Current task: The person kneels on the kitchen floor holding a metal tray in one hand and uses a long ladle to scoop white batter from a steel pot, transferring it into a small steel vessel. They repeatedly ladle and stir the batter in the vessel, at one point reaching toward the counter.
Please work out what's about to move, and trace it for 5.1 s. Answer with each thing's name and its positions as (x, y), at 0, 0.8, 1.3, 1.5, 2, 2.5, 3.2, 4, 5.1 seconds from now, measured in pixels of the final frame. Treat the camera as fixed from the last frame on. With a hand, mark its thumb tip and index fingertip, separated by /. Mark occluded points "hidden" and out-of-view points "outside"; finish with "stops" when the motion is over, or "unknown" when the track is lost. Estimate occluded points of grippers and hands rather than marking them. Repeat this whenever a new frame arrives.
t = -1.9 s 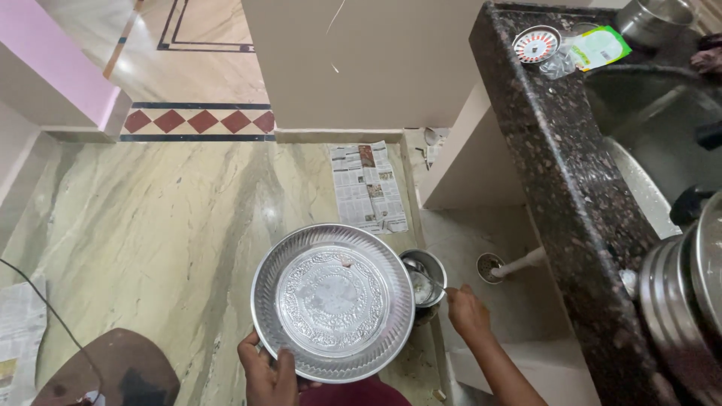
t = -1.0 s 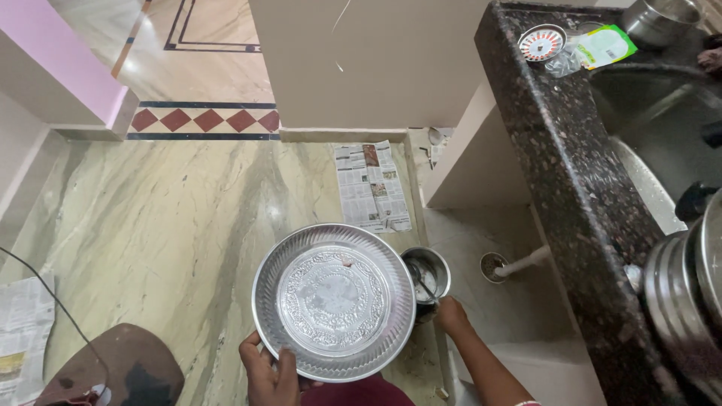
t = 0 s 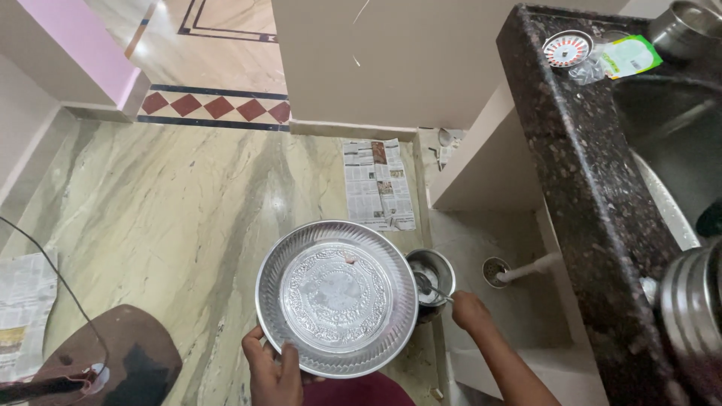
right hand: (459, 308)/(454, 305) (456, 308)/(453, 307) (463, 297)/(457, 292) (454, 294)/(453, 294) (463, 304)/(455, 302) (462, 295)/(464, 298) (462, 313)/(459, 308) (453, 308)/(450, 308) (451, 307)/(446, 304)

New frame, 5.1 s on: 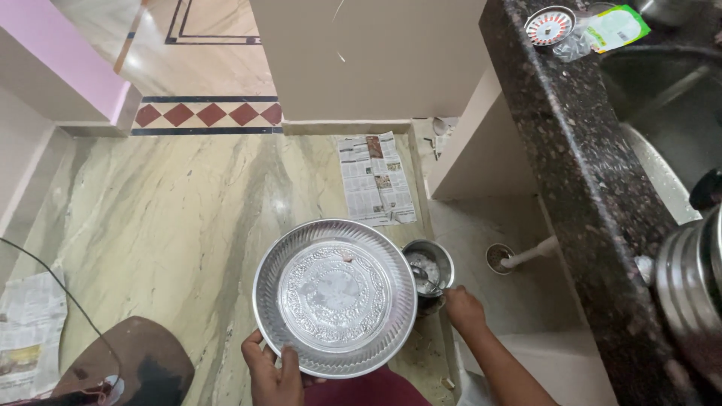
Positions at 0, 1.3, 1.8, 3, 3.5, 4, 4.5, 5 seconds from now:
round embossed metal tray: (334, 299) (332, 300) (334, 298) (337, 292) (339, 291) (355, 264) (341, 274) (326, 281)
long steel ladle: (433, 284) (439, 296) (440, 287) (435, 275) (432, 288) (433, 274) (436, 265) (433, 282)
left hand: (288, 348)/(271, 331) (285, 344)/(266, 327) (286, 345)/(268, 326) (289, 337)/(272, 322) (289, 334)/(271, 318) (307, 303)/(291, 285) (295, 313)/(278, 293) (283, 324)/(265, 306)
right hand: (452, 299)/(447, 296) (461, 297)/(457, 294) (459, 303)/(461, 294) (451, 291)/(448, 287) (445, 295)/(445, 296) (422, 301)/(424, 293) (451, 282)/(447, 282) (454, 297)/(450, 296)

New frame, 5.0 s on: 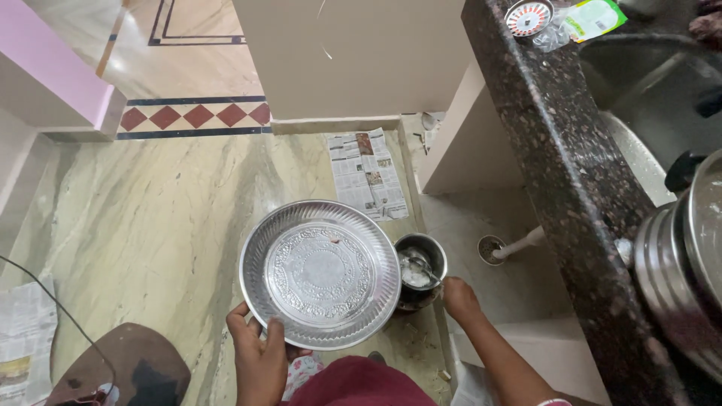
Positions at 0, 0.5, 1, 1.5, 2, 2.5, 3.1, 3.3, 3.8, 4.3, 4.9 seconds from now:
round embossed metal tray: (319, 274) (318, 275) (316, 276) (318, 278) (322, 279) (322, 277) (324, 280) (325, 278) (328, 277) (334, 275) (333, 275)
long steel ladle: (430, 274) (427, 279) (436, 272) (436, 273) (437, 284) (444, 283) (442, 277) (436, 277) (441, 301) stops
right hand: (451, 288)/(447, 288) (450, 291)/(447, 289) (457, 285)/(453, 285) (454, 284)/(452, 285) (457, 298)/(455, 295) (469, 302)/(467, 299) (456, 288)/(457, 281) (456, 294)/(455, 295) (471, 330)/(465, 329) (469, 333)/(466, 325) (468, 336)/(461, 326)

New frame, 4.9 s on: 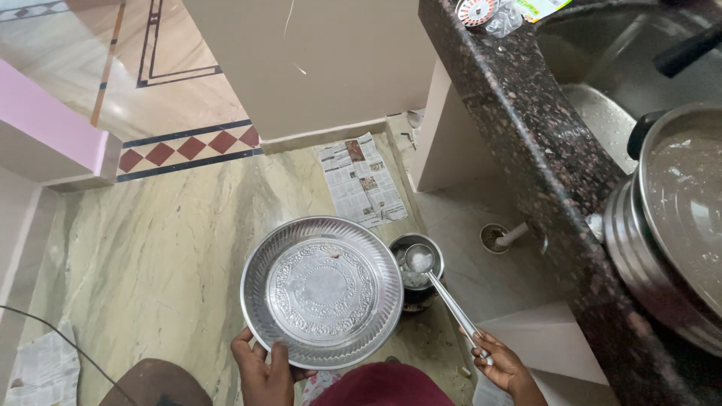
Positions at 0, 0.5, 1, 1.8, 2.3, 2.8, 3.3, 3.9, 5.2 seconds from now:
round embossed metal tray: (323, 292) (323, 292) (323, 294) (321, 297) (319, 299) (316, 300) (316, 301) (316, 303) (318, 308)
long steel ladle: (449, 301) (448, 300) (449, 296) (441, 285) (432, 283) (431, 285) (431, 286) (427, 278) (439, 286)
left hand: (279, 340)/(260, 327) (279, 342)/(260, 328) (280, 339)/(260, 329) (280, 345)/(260, 331) (277, 347)/(257, 335) (275, 351)/(256, 336) (275, 348)/(255, 338) (274, 351)/(253, 339) (277, 360)/(257, 346)
right hand: (476, 336)/(469, 327) (476, 332)/(468, 326) (475, 330)/(469, 322) (461, 300)/(462, 293) (453, 292)/(455, 297) (452, 297)/(456, 312) (451, 298)/(454, 308) (443, 286)/(445, 279) (461, 293)/(460, 291)

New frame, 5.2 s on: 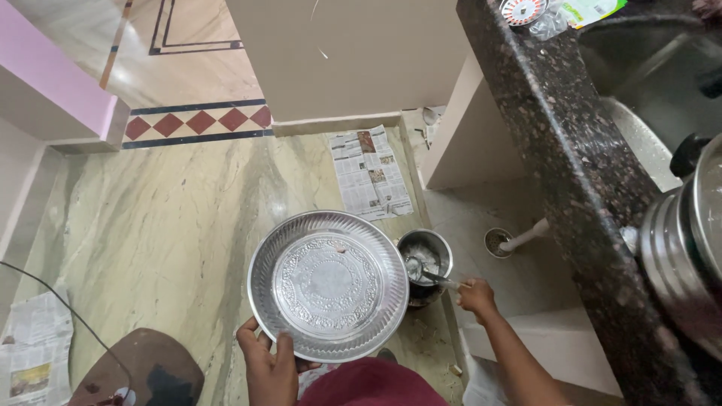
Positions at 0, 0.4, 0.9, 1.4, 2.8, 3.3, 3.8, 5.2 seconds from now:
round embossed metal tray: (327, 286) (328, 294) (325, 306) (314, 318) hidden hidden (343, 396) (348, 380)
long steel ladle: (439, 279) (454, 268) (427, 272) (434, 259) (450, 256) (438, 253) (430, 257) (406, 265)
left hand: (283, 332)/(263, 318) (288, 346)/(268, 330) (286, 361)/(263, 348) (277, 372)/(252, 363) unknown
right hand: (459, 287)/(458, 285) (473, 281)/(474, 274) (448, 279)/(445, 277) (458, 273)/(451, 269) (478, 259)/(470, 257) (457, 244)/(458, 245) (450, 262)/(446, 260) (413, 260)/(412, 260)

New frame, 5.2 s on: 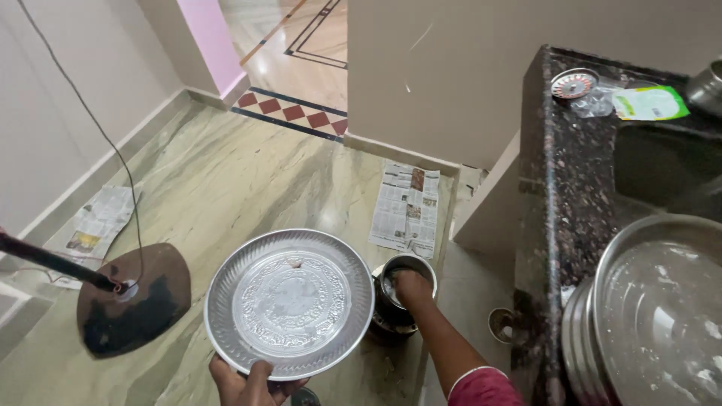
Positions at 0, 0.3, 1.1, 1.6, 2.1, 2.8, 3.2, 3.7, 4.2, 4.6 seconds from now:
round embossed metal tray: (290, 304) (308, 285) (300, 255) (294, 245) (285, 240) (282, 237) (291, 213) (312, 206) (340, 207) (343, 205)
long steel ladle: (391, 281) (394, 282) (401, 286) (402, 282) (400, 282) (421, 294) (425, 295) (417, 298) (420, 297) (426, 302)
left hand: (275, 357)/(245, 334) (284, 329)/(249, 314) (258, 289)/(251, 264) (260, 279)/(254, 259) (245, 271)/(237, 244) (240, 263)/(234, 246) (251, 233)/(248, 217) (273, 225)/(272, 202) (306, 228)/(296, 205) (310, 220)/(307, 198)
right hand: (399, 279)/(399, 280) (400, 285)/(399, 286) (414, 277)/(418, 275) (413, 278)/(419, 276) (414, 286)/(418, 283) (437, 304)/(440, 308) (437, 307)/(437, 325) (425, 305)/(429, 310) (424, 305)/(428, 310) (427, 309)/(430, 317)

